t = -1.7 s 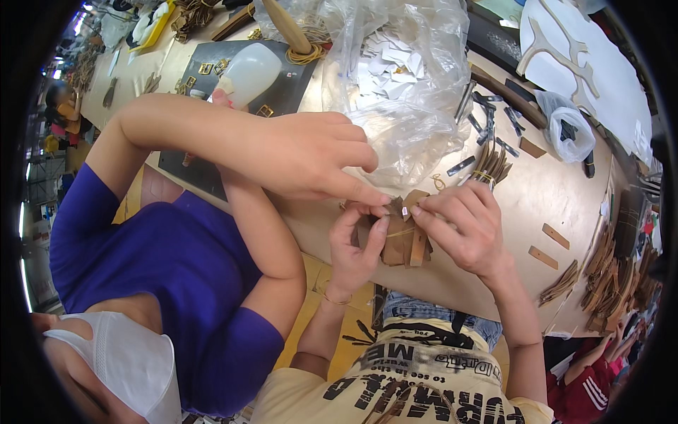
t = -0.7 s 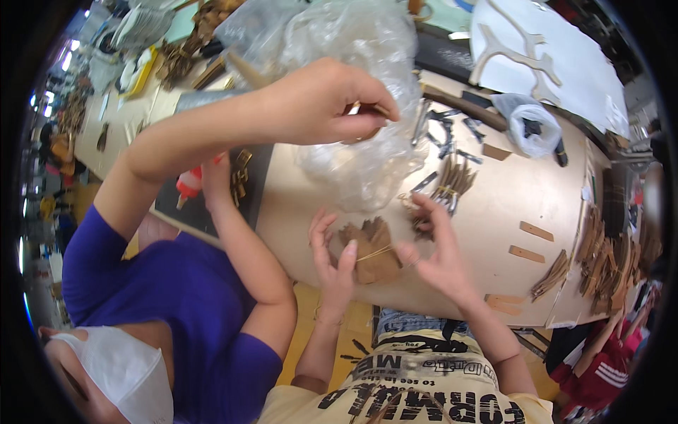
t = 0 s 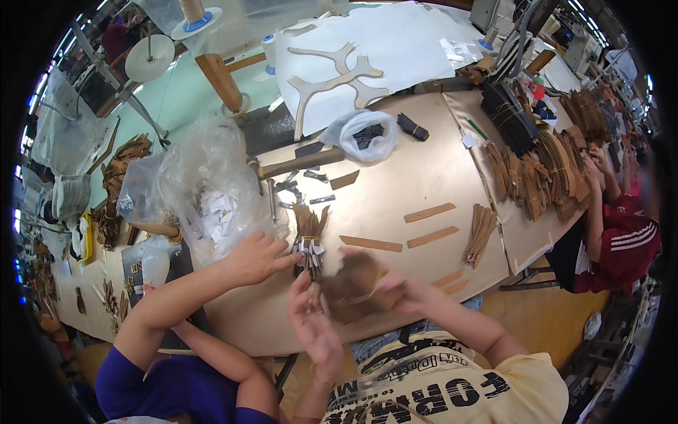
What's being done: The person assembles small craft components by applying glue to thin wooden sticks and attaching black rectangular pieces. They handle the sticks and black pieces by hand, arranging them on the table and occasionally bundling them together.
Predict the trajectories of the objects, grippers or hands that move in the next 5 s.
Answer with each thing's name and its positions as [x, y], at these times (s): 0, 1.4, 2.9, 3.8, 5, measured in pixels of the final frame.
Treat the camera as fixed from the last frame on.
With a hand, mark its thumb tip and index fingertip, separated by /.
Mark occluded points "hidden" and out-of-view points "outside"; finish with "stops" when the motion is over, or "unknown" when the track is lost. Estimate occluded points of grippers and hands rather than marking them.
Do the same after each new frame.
banded stack of wide brown pieces: [355, 288] [450, 117] stops
bundle of thin brown strips with black pieces and white tabs: [309, 242] [313, 268] [307, 278] [336, 273] [309, 272]
left hand: [318, 317]/[306, 296] [312, 264]/[312, 249] [302, 269]/[298, 257] [325, 266]/[324, 252] [302, 260]/[310, 251]
right hand: [379, 287]/[344, 252] [344, 271]/[342, 253] [431, 214]/[433, 204] [357, 282]/[363, 273] [332, 278]/[331, 262]

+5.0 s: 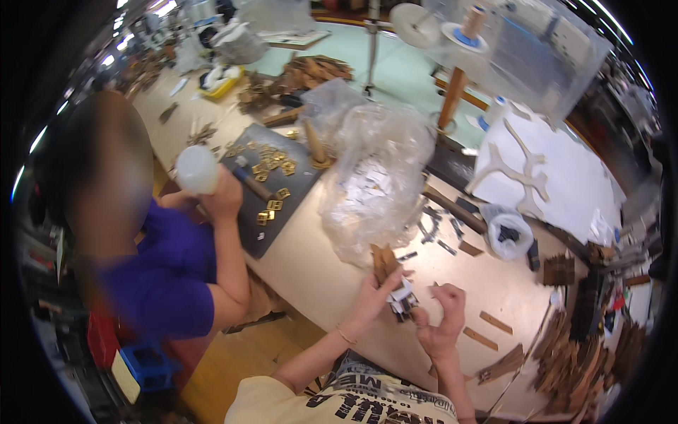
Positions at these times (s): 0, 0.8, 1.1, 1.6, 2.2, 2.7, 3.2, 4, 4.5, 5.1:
bundle of thin brown strips with black pieces and white tabs: [394, 284] [401, 313] [401, 309] [404, 311] [406, 298] [404, 296] [429, 311] [397, 302] [392, 320] [396, 328]
yellow rubber band: hidden hidden hidden hidden hidden hidden [432, 313] [402, 304] [396, 319] [409, 314]
left hand: [400, 273]/[406, 271] [410, 303]/[413, 302] [410, 297]/[414, 297] [412, 299]/[417, 299] [414, 287]/[417, 282] [413, 289]/[417, 281] [405, 309]/[401, 263] [399, 296]/[415, 280] [402, 313]/[431, 299] [407, 318]/[424, 313]
right hand: [411, 304]/[423, 293] [482, 271]/[482, 256] [482, 272]/[481, 258] [480, 273]/[479, 256] [430, 306]/[434, 305] [415, 309]/[425, 303] [438, 325]/[432, 306] [402, 324]/[411, 308] [413, 330]/[413, 316] [416, 335]/[422, 327]

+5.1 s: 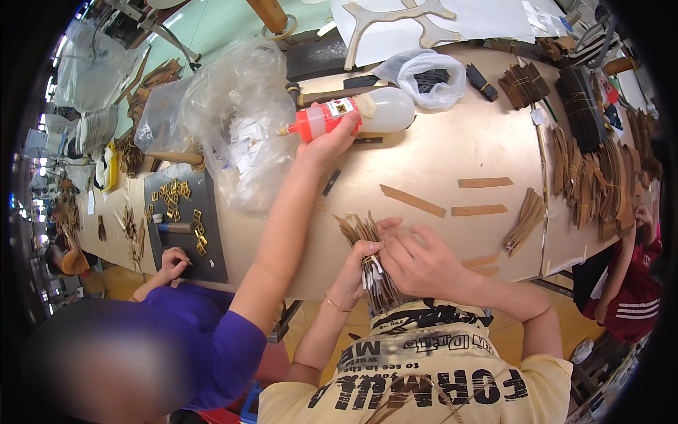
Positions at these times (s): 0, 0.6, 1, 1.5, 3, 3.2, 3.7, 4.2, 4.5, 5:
bundle of thin brown strips with black pieces and white tabs: [372, 262] [378, 236] [374, 247] [364, 251] [370, 209] [351, 209] [416, 243] [408, 226] [370, 215] [220, 164]
yellow rubber band: [371, 244] [383, 228] hidden hidden [436, 117] stops
left hand: [377, 243]/[397, 221] [389, 254]/[396, 251] [379, 274]/[387, 262] [371, 273]/[378, 259] [419, 211]/[399, 176] [390, 209]/[388, 184] [428, 268]/[431, 263] [418, 262]/[420, 242] [385, 245]/[385, 228] [246, 167]/[246, 151]
right hand: [395, 260]/[394, 247] [403, 231]/[404, 218] [387, 197]/[391, 186] [452, 138]/[454, 128] [397, 180]/[387, 183] [394, 198]/[374, 202] [396, 247]/[394, 195] [402, 228]/[415, 178] [382, 246]/[375, 231] [246, 128]/[246, 120]

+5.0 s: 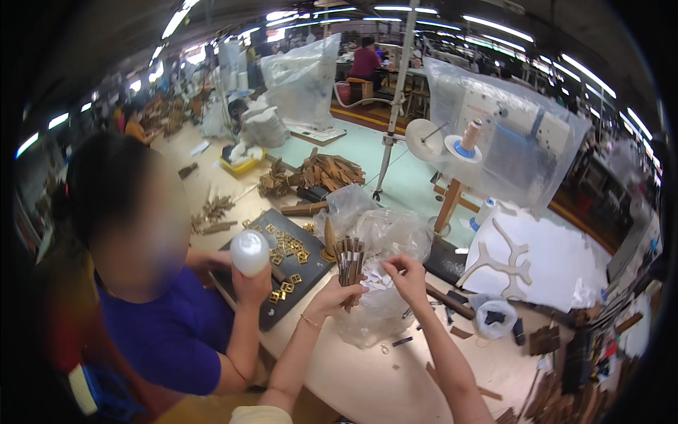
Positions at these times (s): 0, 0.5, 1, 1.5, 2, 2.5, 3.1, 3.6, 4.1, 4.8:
left hand: [367, 290]/[368, 280] [362, 296]/[362, 285] [362, 296]/[370, 289] [360, 295]/[371, 284] [356, 296]/[372, 287] [342, 290]/[364, 282] [337, 291]/[365, 274] [340, 297]/[362, 282] [343, 302]/[352, 277] [361, 300]/[362, 275]
right hand: [385, 269]/[388, 264] [375, 272]/[380, 262] [375, 275]/[377, 271] [385, 275]/[387, 265] [373, 283]/[375, 279] [375, 279]/[380, 267] [380, 271]/[382, 273] [364, 276]/[366, 268] [368, 287]/[363, 277] [370, 287]/[372, 285]

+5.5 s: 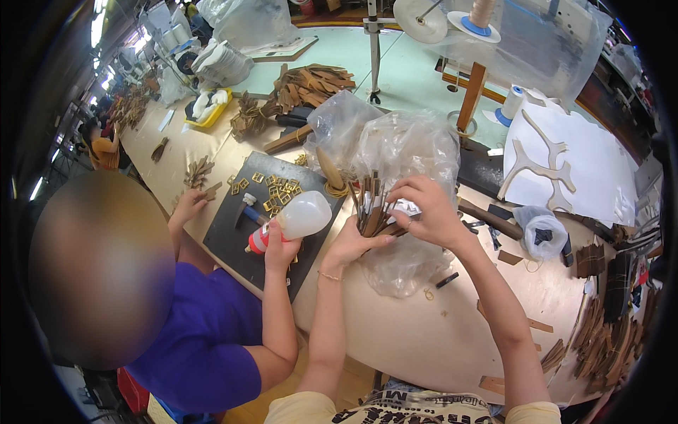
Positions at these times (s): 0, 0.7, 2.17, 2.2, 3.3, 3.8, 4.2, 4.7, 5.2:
left hand: [393, 240]/[388, 218] [396, 235]/[391, 216] [390, 224]/[374, 213] [390, 224]/[374, 213] [390, 225]/[373, 207] [388, 226]/[372, 208] [388, 228]/[374, 212] [389, 233]/[379, 215] [390, 237]/[383, 219]
right hand: [395, 213]/[395, 199] [402, 198]/[404, 193] [394, 214]/[397, 208] [394, 213]/[398, 207] [394, 203]/[392, 193] [398, 201]/[404, 196] [385, 210]/[385, 193] [394, 197]/[400, 190] [382, 209]/[379, 198]

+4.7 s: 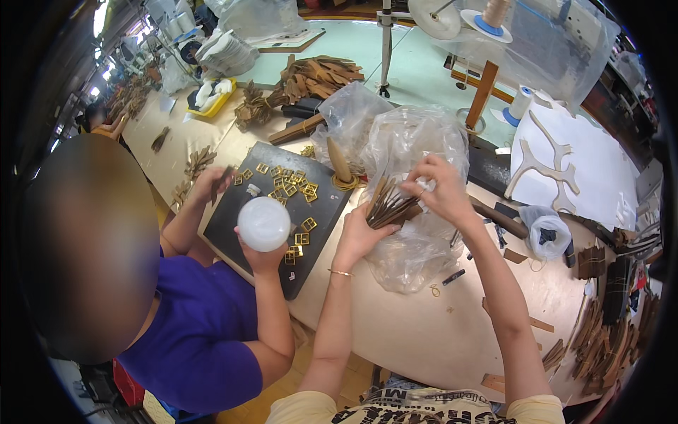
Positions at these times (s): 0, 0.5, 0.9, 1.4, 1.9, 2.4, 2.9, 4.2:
right hand: [403, 192]/[409, 185] [391, 204]/[388, 192] [392, 206]/[394, 199] [400, 205]/[394, 199] [391, 214]/[385, 196] [399, 207]/[402, 198] [413, 195]/[410, 186] [415, 186]/[419, 180]

